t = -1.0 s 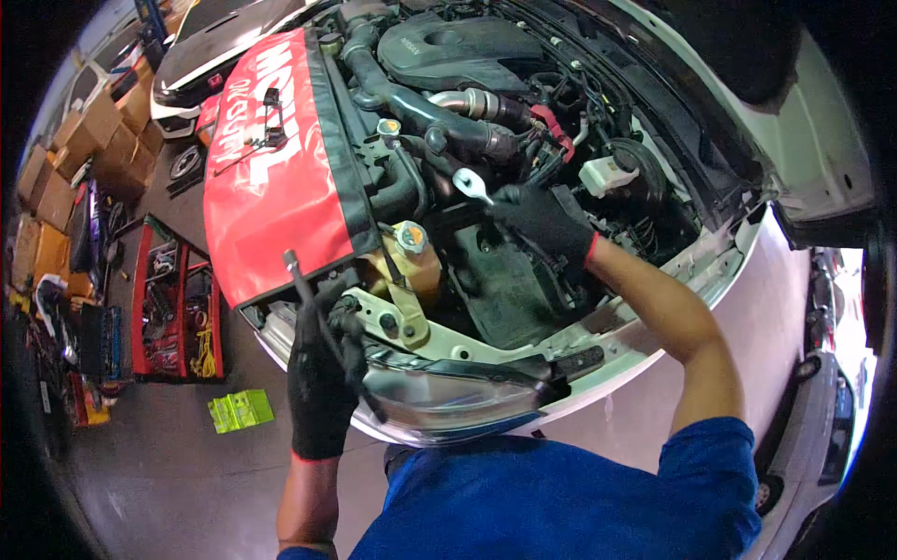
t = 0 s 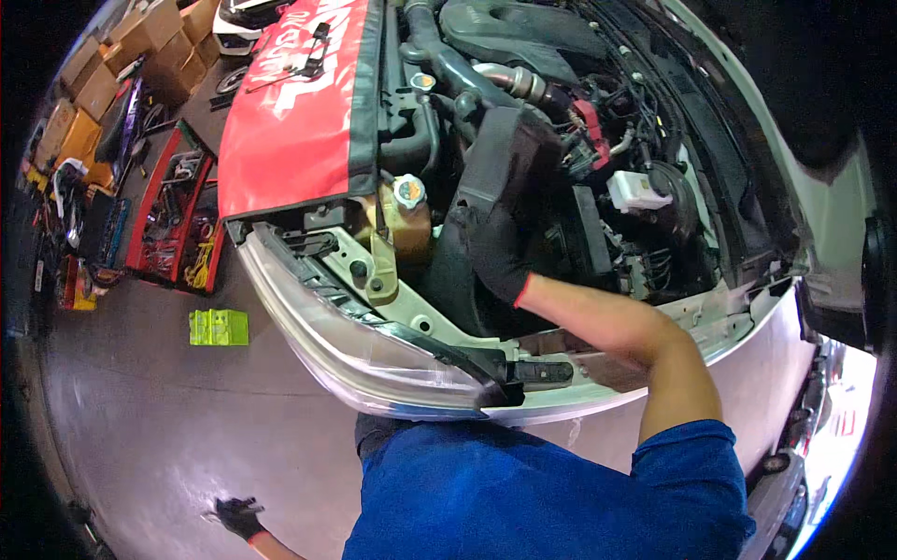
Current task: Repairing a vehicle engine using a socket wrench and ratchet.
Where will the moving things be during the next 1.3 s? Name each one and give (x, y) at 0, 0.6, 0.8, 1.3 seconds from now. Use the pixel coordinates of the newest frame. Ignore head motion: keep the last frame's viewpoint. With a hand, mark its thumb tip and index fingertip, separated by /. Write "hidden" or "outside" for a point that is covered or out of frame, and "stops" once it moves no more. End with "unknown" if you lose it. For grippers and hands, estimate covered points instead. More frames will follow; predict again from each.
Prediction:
chrome ratchet wrench: (220, 515) (283, 522) (265, 520) (306, 549)
long socket extension bar: (251, 508) (313, 524) (298, 526) (335, 555)
black plastic battery tray: (493, 210) (536, 142) (172, 262) (158, 408)
left hand: (212, 508)/(224, 506) (283, 508)/(289, 514) (266, 501)/(272, 509) (307, 543)/(312, 542)
right hand: (457, 221)/(454, 220) (482, 27)/outside (150, 87)/(94, 156) (150, 398)/(138, 379)

